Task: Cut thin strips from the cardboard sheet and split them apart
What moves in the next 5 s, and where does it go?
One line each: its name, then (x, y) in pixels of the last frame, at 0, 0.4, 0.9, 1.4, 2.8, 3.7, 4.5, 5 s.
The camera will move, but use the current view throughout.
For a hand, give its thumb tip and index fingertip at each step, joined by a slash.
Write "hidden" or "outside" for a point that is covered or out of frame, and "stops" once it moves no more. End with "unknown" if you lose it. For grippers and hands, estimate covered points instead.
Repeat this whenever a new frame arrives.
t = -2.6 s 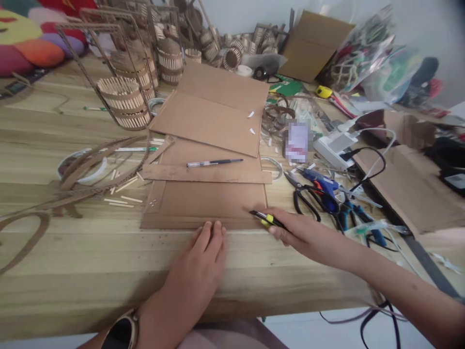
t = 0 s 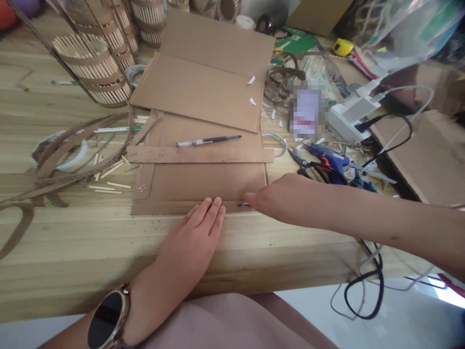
yellow and black utility knife: (246, 205) (250, 205) (257, 205) (266, 205) (300, 206) (243, 205) (256, 208) (271, 206)
left hand: (209, 227)/(222, 209) (205, 227)/(221, 209) (204, 227)/(221, 209) (202, 228)/(221, 209) (202, 229)/(221, 211) (204, 227)/(221, 210) (202, 228)/(220, 210) (199, 229)/(219, 211)
right hand: (269, 201)/(257, 206) (274, 200)/(261, 207) (282, 201)/(270, 207) (290, 203)/(274, 205) (307, 206)/(305, 207) (257, 206)/(257, 206) (287, 205)/(268, 207) (301, 204)/(275, 203)

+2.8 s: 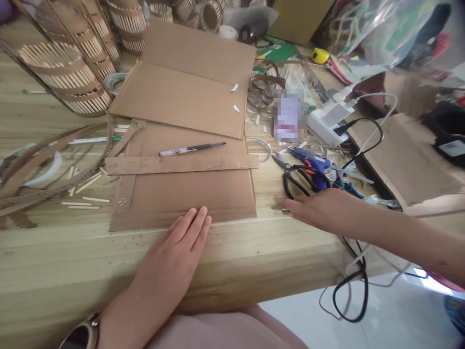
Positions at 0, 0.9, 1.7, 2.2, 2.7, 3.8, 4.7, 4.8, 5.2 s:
yellow and black utility knife: (286, 210) (230, 213) (244, 214) (259, 212) (271, 211) (191, 214) stops
left hand: (186, 242)/(207, 220) (189, 239)/(207, 219) (187, 240)/(206, 219) (184, 242)/(206, 220) (188, 240)/(207, 219) (170, 244)/(180, 221) (165, 242)/(178, 220) (163, 242)/(176, 220) (161, 242)/(174, 222)
right hand: (292, 210)/(291, 211) (243, 213)/(244, 213) (273, 210)/(255, 213) (286, 208)/(262, 208) (277, 210)/(279, 212) (203, 214)/(205, 216) (226, 212)/(210, 215) (228, 213)/(211, 217) (230, 212)/(212, 218)

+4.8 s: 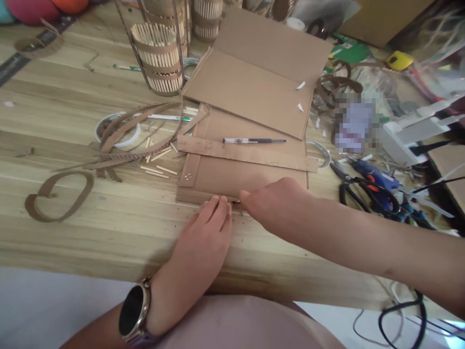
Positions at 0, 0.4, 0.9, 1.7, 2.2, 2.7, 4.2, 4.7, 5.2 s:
yellow and black utility knife: (237, 202) (238, 204) (250, 206) (273, 209) (281, 212) (299, 213) (251, 205) (246, 204) (240, 203)
left hand: (222, 222)/(229, 205) (223, 221)/(228, 206) (225, 222)/(231, 207) (223, 223)/(230, 208) (222, 224)/(230, 207) (223, 223)/(230, 208) (222, 223)/(230, 207) (221, 223)/(229, 208) (193, 224)/(197, 205)
right hand: (277, 210)/(257, 210) (280, 210)/(259, 211) (290, 211)/(266, 211) (308, 212)/(286, 214) (313, 211)/(291, 213) (321, 212)/(307, 212) (275, 206)/(266, 208) unknown

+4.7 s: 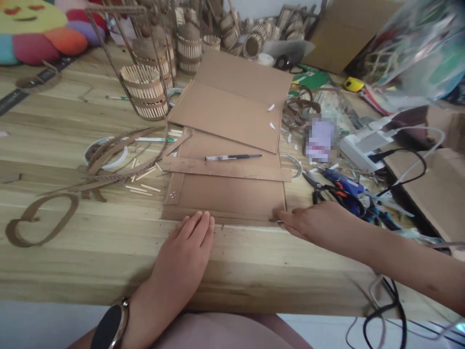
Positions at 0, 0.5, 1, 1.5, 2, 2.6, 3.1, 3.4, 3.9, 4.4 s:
yellow and black utility knife: (228, 216) (222, 216) (216, 215) (207, 215) (204, 217) (210, 219) (227, 220) (246, 220) (232, 215) (197, 216)
left hand: (202, 236)/(212, 221) (176, 239)/(181, 220) (174, 241)/(187, 219) (178, 239)/(188, 218) (179, 241)/(190, 218) (177, 240)/(188, 219) (177, 242)/(189, 220) (179, 243)/(190, 221) (180, 245)/(190, 223) (180, 247)/(190, 225)

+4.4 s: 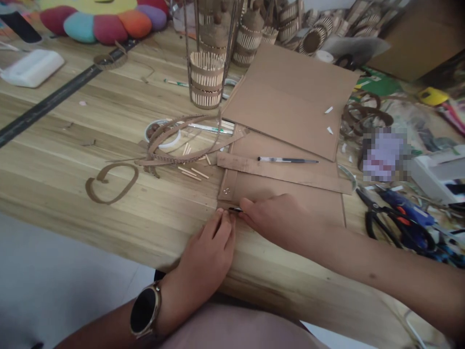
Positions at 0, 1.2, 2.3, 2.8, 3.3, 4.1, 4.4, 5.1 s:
yellow and black utility knife: (238, 209) (236, 213) (229, 207) (226, 207) (223, 209) (270, 219) (237, 208) (224, 209)
left hand: (223, 236)/(232, 216) (221, 227)/(230, 216) (227, 241)/(232, 220) (228, 241)/(232, 221) (225, 239)/(229, 225) (227, 241)/(229, 233) stops
right hand: (247, 214)/(253, 215) (265, 216)/(251, 219) (238, 211)/(243, 210) (252, 212)/(240, 212) (249, 216)/(234, 211) (286, 220)/(278, 223) (249, 213)/(254, 215) (253, 211)/(240, 213)

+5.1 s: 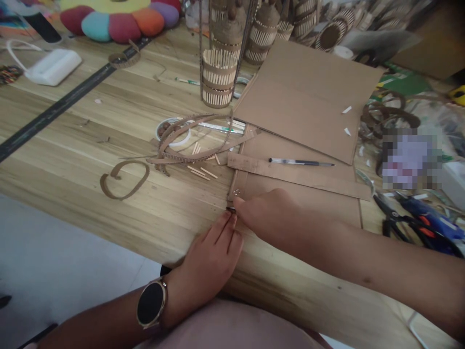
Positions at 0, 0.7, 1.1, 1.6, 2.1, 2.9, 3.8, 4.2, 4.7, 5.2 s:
yellow and black utility knife: (232, 210) (285, 225) (266, 216) (297, 227) (335, 246) (361, 219) (445, 229) stops
scored cardboard sheet: (296, 187) (299, 192) (287, 187) (287, 185) (285, 188) (287, 188) (294, 182) (305, 179) (309, 176) (309, 176)
left hand: (234, 241)/(235, 237) (238, 243)/(236, 238) (243, 234)/(244, 226) (242, 230)/(243, 226) (242, 230)/(241, 228) (240, 226)/(242, 221) (253, 209)/(254, 205) (263, 197)/(269, 197) (266, 193)/(266, 196) (264, 194)/(263, 195)
right hand: (262, 214)/(248, 215) (299, 226)/(291, 227) (285, 219)/(272, 219) (317, 231)/(294, 226) (360, 251)/(334, 242) (358, 232)/(359, 229) (314, 225)/(300, 211) (333, 227)/(311, 210) (326, 227)/(317, 207) (315, 223)/(310, 207)

